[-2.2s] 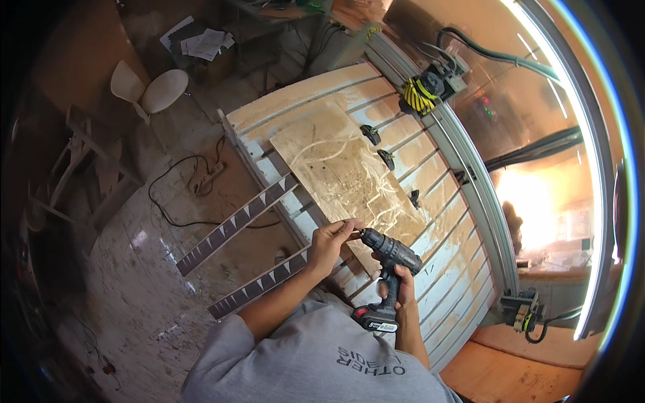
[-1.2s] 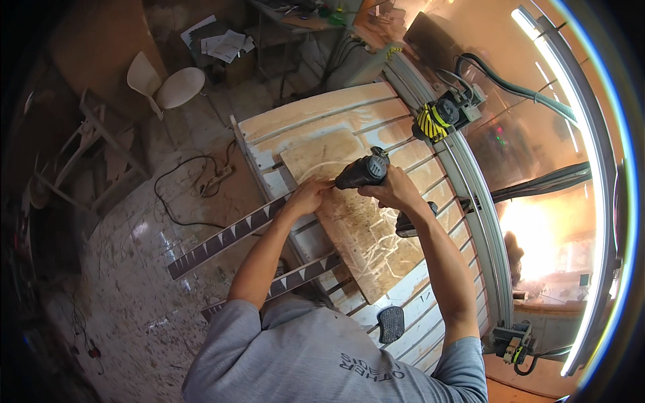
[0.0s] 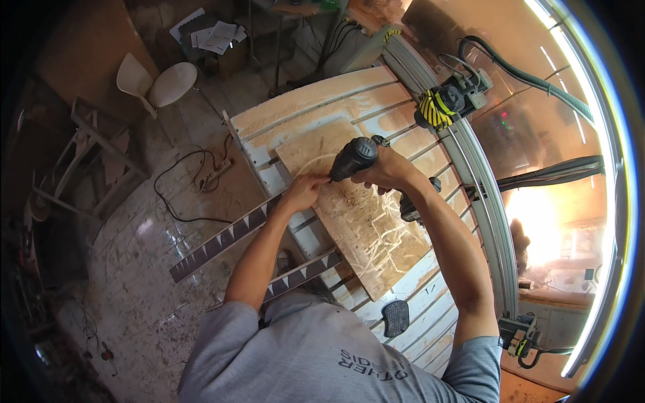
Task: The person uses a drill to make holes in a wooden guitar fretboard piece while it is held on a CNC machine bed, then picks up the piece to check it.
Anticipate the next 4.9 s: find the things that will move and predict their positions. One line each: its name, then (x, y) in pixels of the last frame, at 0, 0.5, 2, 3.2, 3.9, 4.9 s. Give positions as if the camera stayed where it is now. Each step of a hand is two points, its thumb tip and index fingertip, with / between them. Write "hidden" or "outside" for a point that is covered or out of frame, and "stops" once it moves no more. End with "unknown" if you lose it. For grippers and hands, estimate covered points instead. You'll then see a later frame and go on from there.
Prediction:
black cordless drill: (360, 159) (367, 156) (360, 156) (343, 156) stops
left hand: (316, 186)/(331, 175) (318, 188)/(330, 179) (310, 164)/(322, 162) (317, 173)/(323, 174) (319, 172)/(319, 175) (317, 181)/(318, 167)
right hand: (357, 179)/(362, 177) (361, 176)/(365, 174) (360, 177)/(369, 174) (343, 180)/(350, 174) (341, 179)/(353, 173) (346, 177)/(356, 174)

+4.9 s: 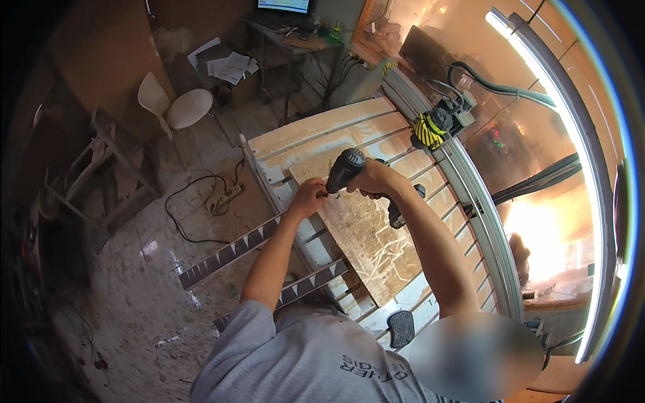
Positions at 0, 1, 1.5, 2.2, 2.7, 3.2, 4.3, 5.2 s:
black cordless drill: (349, 168) (418, 274) (435, 347) stops
guitar neck with dark inlaid fretboard: (297, 291) (297, 291) (297, 291) (297, 291) (284, 297) (243, 255) (226, 339) (191, 381)
guitar neck with dark inlaid fretboard: (238, 248) (238, 248) (238, 248) (238, 248) (238, 248) (238, 248) (222, 332) (188, 372)
left hand: (324, 199)/(326, 187) (318, 195)/(314, 192) (325, 197)/(323, 192) (324, 198)/(319, 193) (307, 301)/(296, 288) (257, 263)/(252, 247) (237, 337)/(225, 325) (214, 376)/(201, 363)
right hand: (352, 190)/(360, 187) (408, 284)/(425, 257) (426, 355)/(451, 342) (353, 287)/(362, 254) (364, 276)/(363, 248) (365, 277)/(365, 247) (366, 271)/(365, 245) (204, 347)/(198, 330)

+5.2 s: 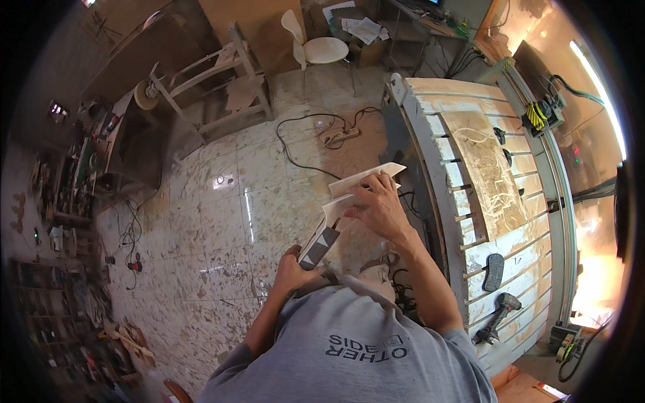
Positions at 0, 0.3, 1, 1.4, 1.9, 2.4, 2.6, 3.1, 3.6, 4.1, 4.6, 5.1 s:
guitar neck with dark inlaid fretboard: (314, 252) (287, 254) (269, 247) (252, 244) (203, 245) (174, 245) (168, 241) (169, 231) (175, 233) (174, 229) (169, 226) (139, 249)
guitar neck with dark inlaid fretboard: (311, 243) (194, 258) (209, 213) (151, 194) (89, 230) (69, 224) (62, 212) (71, 195) (75, 199) (81, 199) (81, 189) (72, 226)
left hand: (320, 269)/(306, 253) (296, 271)/(286, 259) (283, 261)/(271, 260) (278, 259)/(266, 258) (233, 259)/(224, 260) (208, 259)/(205, 258) (202, 253)/(201, 255) (203, 244)/(198, 249) (199, 236)/(194, 245) (200, 235)/(195, 243) (198, 234)/(196, 251) (153, 252)/(155, 260)
right hand: (351, 213)/(355, 191) (322, 201)/(318, 189) (289, 208)/(273, 194) (244, 211)/(233, 196) (195, 203)/(191, 201) (166, 184)/(165, 183) (157, 183)/(155, 183) (154, 180)/(151, 179) (160, 194)/(161, 194) (165, 196)/(163, 193) (156, 192)/(158, 192) (141, 184)/(144, 187)

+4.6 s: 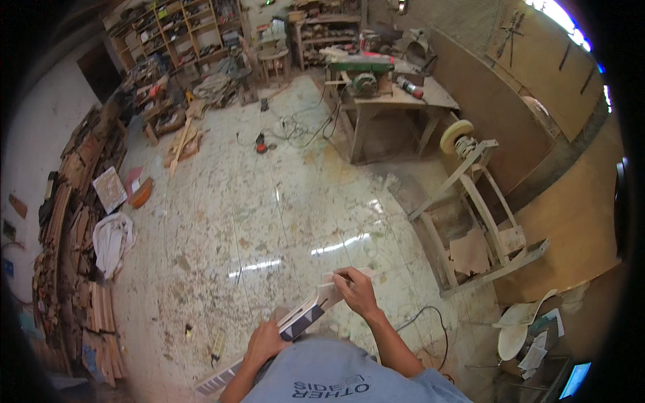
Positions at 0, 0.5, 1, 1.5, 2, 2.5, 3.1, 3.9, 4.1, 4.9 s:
guitar neck with dark inlaid fretboard: (292, 329) (261, 247) (249, 143) (276, 88) (349, 62) (371, 60) (385, 68) (394, 71) (406, 75) (437, 100)
guitar neck with dark inlaid fretboard: (288, 319) (264, 239) (260, 147) (284, 83) (346, 65) (380, 63) (392, 71) (401, 73) (412, 77) (440, 102)
left hand: (293, 343)/(275, 333) (261, 265)/(253, 258) (263, 148)/(258, 145) (288, 81)/(286, 82) (352, 69)/(354, 69) (369, 62)/(366, 54) (392, 73)/(390, 77) (401, 79)/(401, 82) (403, 81)/(404, 85) (311, 141)/(307, 147)
right hand: (338, 278)/(340, 275) (349, 220)/(346, 224) (289, 185)/(299, 178) (292, 113)/(303, 84) (344, 85)/(358, 72) (373, 83)/(373, 83) (389, 85)/(384, 88) (386, 90)/(402, 89) (398, 92)/(410, 92) (436, 101)/(437, 106)

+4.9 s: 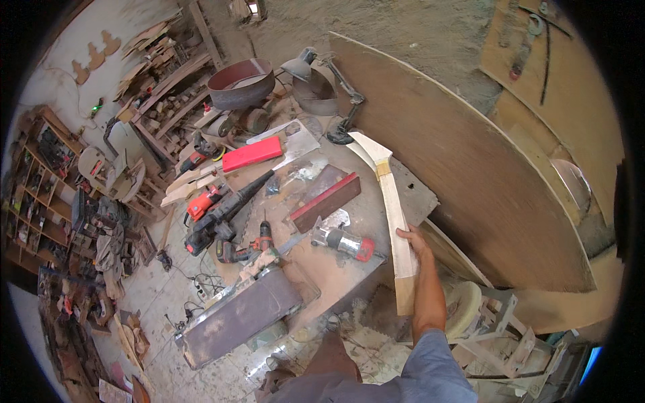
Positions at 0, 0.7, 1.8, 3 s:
guitar neck with dark inlaid fretboard: (397, 227) (377, 195) (389, 195) (389, 195)
guitar neck with dark inlaid fretboard: (402, 224) (381, 192) (389, 192) (389, 192)
left hand: (254, 400)/outside outside (220, 398)/(224, 399) (169, 322)/(168, 324)
right hand: (397, 231)/(396, 225) (394, 202)/(396, 203) (375, 362)/(387, 355) (239, 355)/(246, 357)

